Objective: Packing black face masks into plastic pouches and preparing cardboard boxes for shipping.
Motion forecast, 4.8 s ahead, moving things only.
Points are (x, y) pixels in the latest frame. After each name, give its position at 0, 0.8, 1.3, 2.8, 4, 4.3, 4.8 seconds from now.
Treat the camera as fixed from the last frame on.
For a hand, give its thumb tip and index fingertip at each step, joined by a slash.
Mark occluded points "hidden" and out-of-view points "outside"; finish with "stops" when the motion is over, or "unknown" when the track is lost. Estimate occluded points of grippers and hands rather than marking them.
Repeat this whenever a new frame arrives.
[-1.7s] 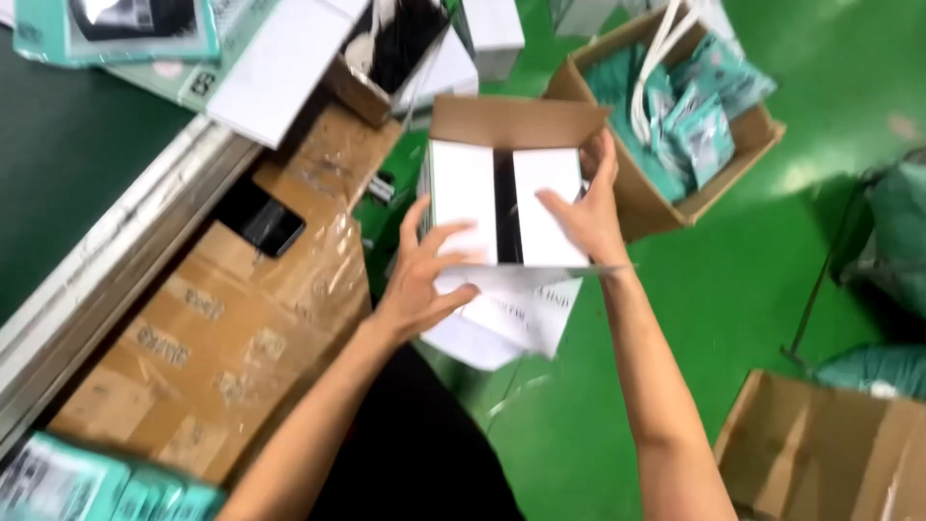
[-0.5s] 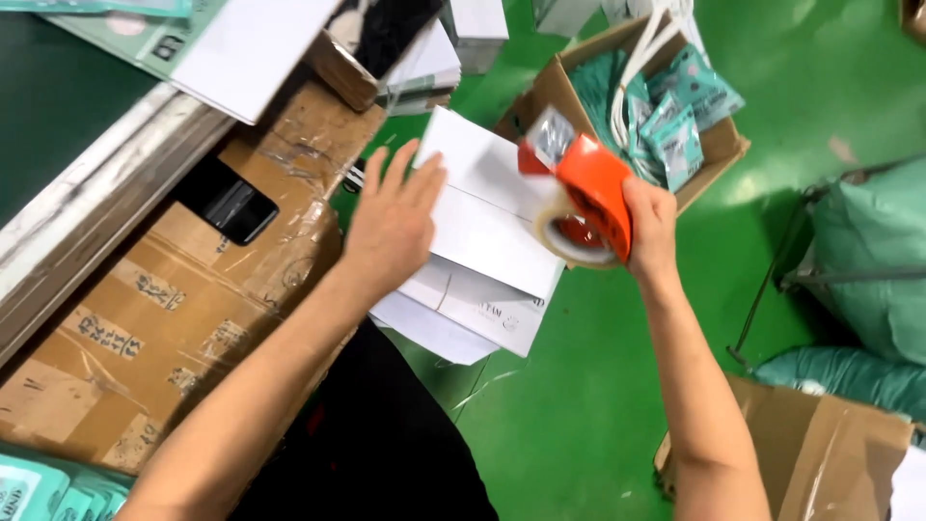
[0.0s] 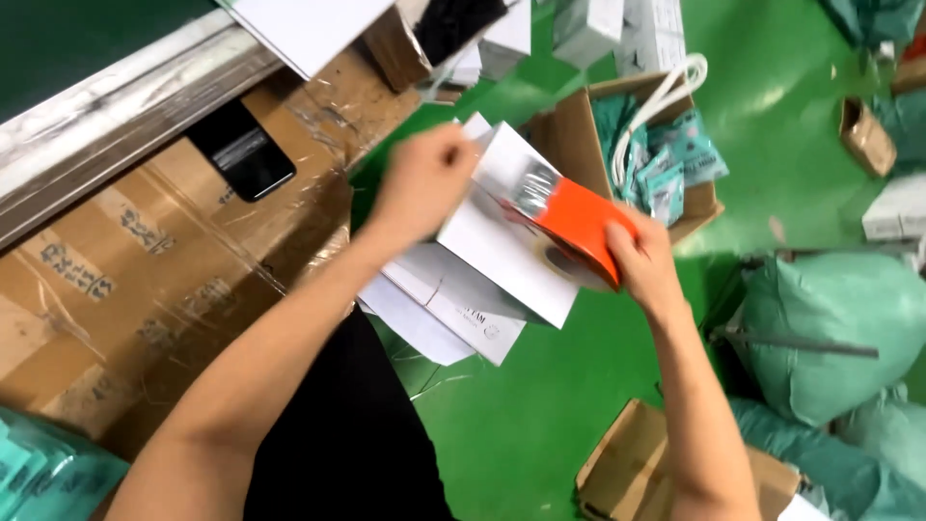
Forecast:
white printed cardboard box: (506, 224) (545, 216) (570, 222) (534, 281) (457, 341) stops
orange tape dispenser: (572, 229) (623, 257) (611, 305) hidden hidden (544, 324) (544, 324)
stack of black face masks: hidden hidden hidden hidden (139, 404) (165, 391) (147, 374)
left hand: (471, 157)/(468, 168) (497, 237)/(520, 150) (587, 316)/(619, 285) (528, 341)/(575, 267) (90, 520)/outside (197, 433)/(25, 397) (116, 470)/outside
right hand: (613, 226)/(598, 216) (665, 256)/(650, 238) (612, 307)/(638, 314) (585, 312)/(602, 270) (207, 357)/(197, 309) (193, 393)/(173, 315) (213, 340)/(194, 308)

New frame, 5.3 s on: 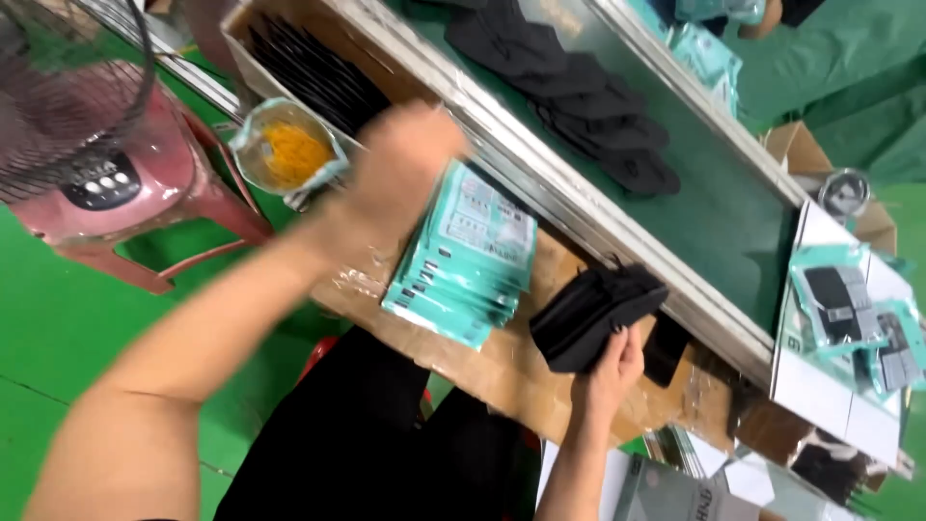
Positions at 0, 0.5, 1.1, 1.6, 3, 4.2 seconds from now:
stack of black face masks: (596, 316) (519, 327) (591, 351) (571, 348) (533, 362) (571, 398)
small bunch of black face masks: hidden (461, 247) (591, 302) hidden hidden hidden
teal plastic pouch: (482, 232) (482, 232) (482, 232) (482, 232) (539, 273) (607, 410)
left hand: (457, 160)/(462, 156) (517, 212)/(528, 204) (556, 294)/(563, 317) (548, 367)/(573, 298) (526, 323)/(531, 307) (598, 337)/(595, 337)
right hand: (621, 326)/(616, 302) (540, 328)/(558, 299) (603, 371)/(609, 353) (571, 364)/(605, 345) (559, 351)/(580, 334) (660, 413)/(655, 410)

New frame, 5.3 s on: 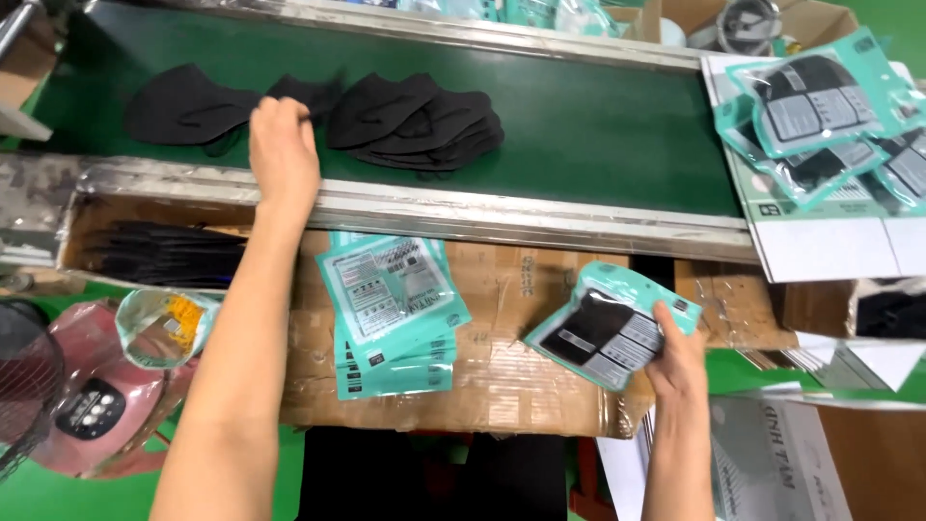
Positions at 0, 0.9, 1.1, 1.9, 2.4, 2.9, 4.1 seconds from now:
stack of black face masks: (593, 327) (616, 323) stops
teal plastic pouch: (612, 326) (630, 321) stops
stack of black face masks: (405, 122) (588, 375) (568, 390) (567, 372) (460, 364) (480, 373) (471, 341)
teal plastic pouch: (392, 291) (392, 291) (392, 291) (392, 291) (394, 291) (448, 252) (425, 286)
left hand: (309, 131)/(308, 118) (564, 418)/(549, 308) (556, 413)/(538, 316) (472, 365)/(477, 350) (412, 339)/(413, 328) (442, 387)/(440, 376) (463, 367)/(457, 345)
right hand: (661, 307)/(659, 300) (587, 387)/(625, 337) (563, 402)/(622, 339) (583, 383)/(584, 361) (464, 338)/(476, 318) (488, 340)/(496, 335) (497, 373)/(493, 364)

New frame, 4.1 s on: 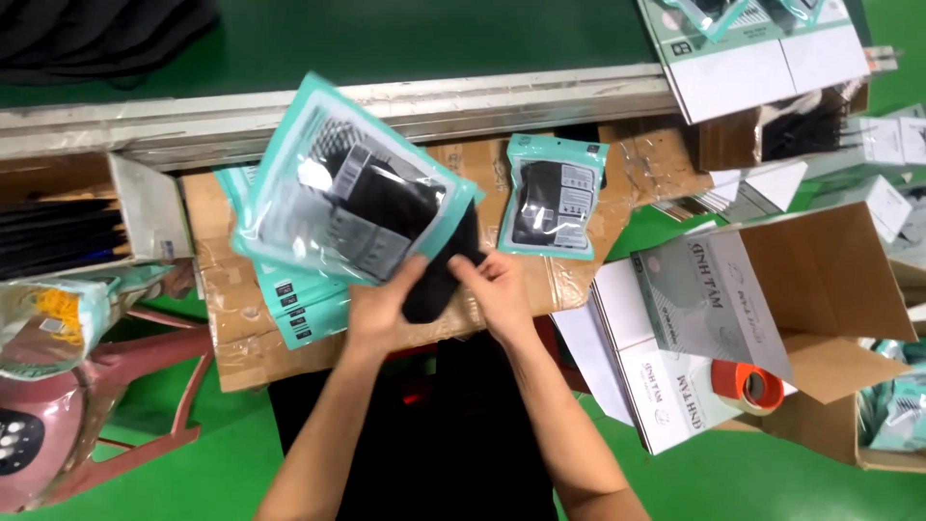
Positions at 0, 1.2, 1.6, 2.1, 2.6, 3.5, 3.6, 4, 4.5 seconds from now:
stack of black face masks: (417, 239) (488, 297) (570, 285) (553, 307) (527, 309) (514, 297) (542, 275) (523, 240) (498, 242)
teal plastic pouch: (354, 188) (480, 283) (566, 280) (559, 294) (534, 309) (510, 291) (552, 283) (523, 240) (488, 245)
left hand: (421, 262)/(408, 242) (433, 248)/(439, 242) (496, 253)/(500, 248) (524, 270)/(527, 257) (548, 267)/(550, 256) (568, 282)/(572, 271) (556, 275)/(530, 205) (428, 260)/(436, 213) (463, 274)/(479, 261)
right hand: (455, 263)/(448, 255) (551, 332)/(559, 299) (645, 296)/(698, 261) (613, 309)/(640, 287) (554, 329)/(559, 308) (547, 327)/(540, 307) (556, 301)/(548, 290) (602, 278)/(571, 256) (555, 300)/(535, 268)

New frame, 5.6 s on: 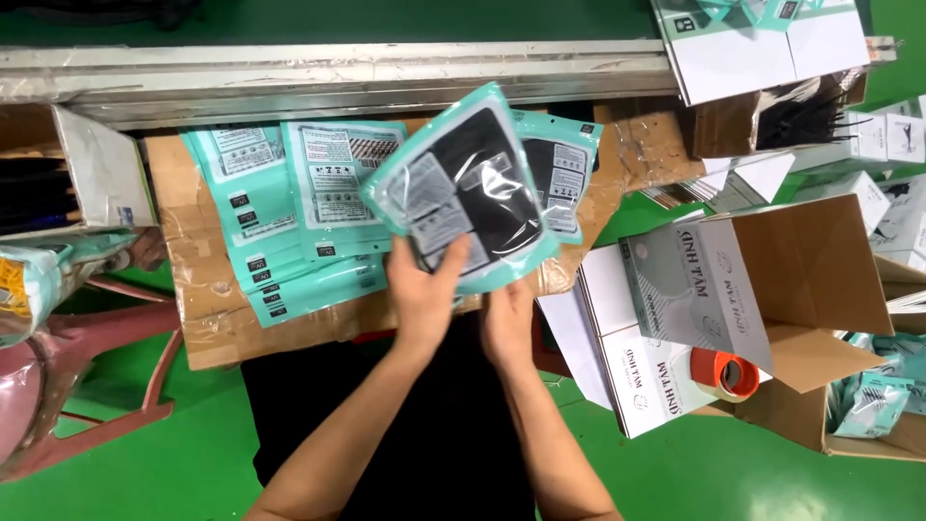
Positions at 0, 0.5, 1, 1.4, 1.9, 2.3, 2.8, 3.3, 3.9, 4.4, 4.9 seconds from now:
teal plastic pouch: (556, 174) (556, 174) (556, 174) (556, 174) (556, 174) (556, 174) (591, 205) (774, 286) hidden hidden hidden
stack of black face masks: (475, 188) (444, 166) (490, 271) (475, 277) (491, 289) (500, 269) (558, 256) (777, 335) hidden hidden hidden
teal plastic pouch: (460, 192) (432, 177) (496, 260) (502, 269) (516, 273) (520, 257) (577, 238) (793, 318) hidden hidden hidden
stack of black face masks: (109, 12) (109, 12) (109, 12) (109, 12) (109, 12) (109, 12) (109, 12) (357, 151) (570, 271) (500, 248) (540, 242)
left hand: (461, 240)/(442, 221) (446, 240)/(441, 226) (469, 246)/(481, 220) (440, 222)/(439, 212) (479, 237)/(474, 235) (498, 206)/(496, 206) (416, 68)/outside unknown
right hand: (503, 266)/(502, 250) (506, 263)/(518, 231) (522, 261)/(525, 238) (569, 247)/(571, 239) (571, 245)/(567, 244) (555, 235)/(552, 225) (610, 250)/(619, 241) (839, 315)/(845, 298) (622, 298)/(672, 230) (491, 264)/(503, 222) (554, 253)/(566, 224)

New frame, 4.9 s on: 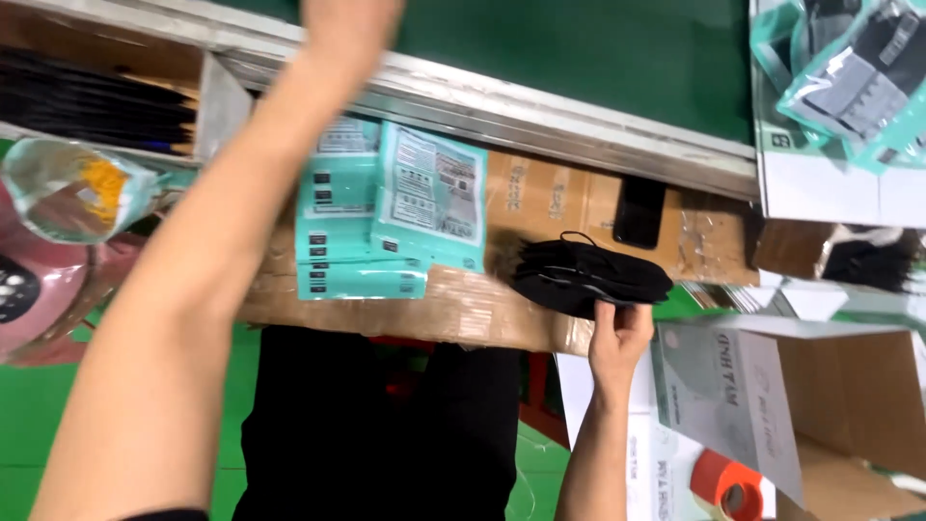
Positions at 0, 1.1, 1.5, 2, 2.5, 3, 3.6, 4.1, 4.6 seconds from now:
stack of black face masks: (590, 278) (601, 297) (588, 300) (642, 312) (513, 308) (537, 328) (570, 318) (598, 295) (603, 359)
teal plastic pouch: (431, 195) (354, 165) (375, 164) (497, 217) (501, 207) (552, 270) (534, 249) (596, 287) (614, 350)
right hand: (600, 297)/(618, 272) (607, 318)/(618, 306) (599, 319)/(613, 302) (653, 334)/(675, 317) (545, 316)/(552, 304) (555, 339)/(570, 332) (587, 344)/(613, 336) (609, 361)/(610, 346) (684, 388)/(722, 380)

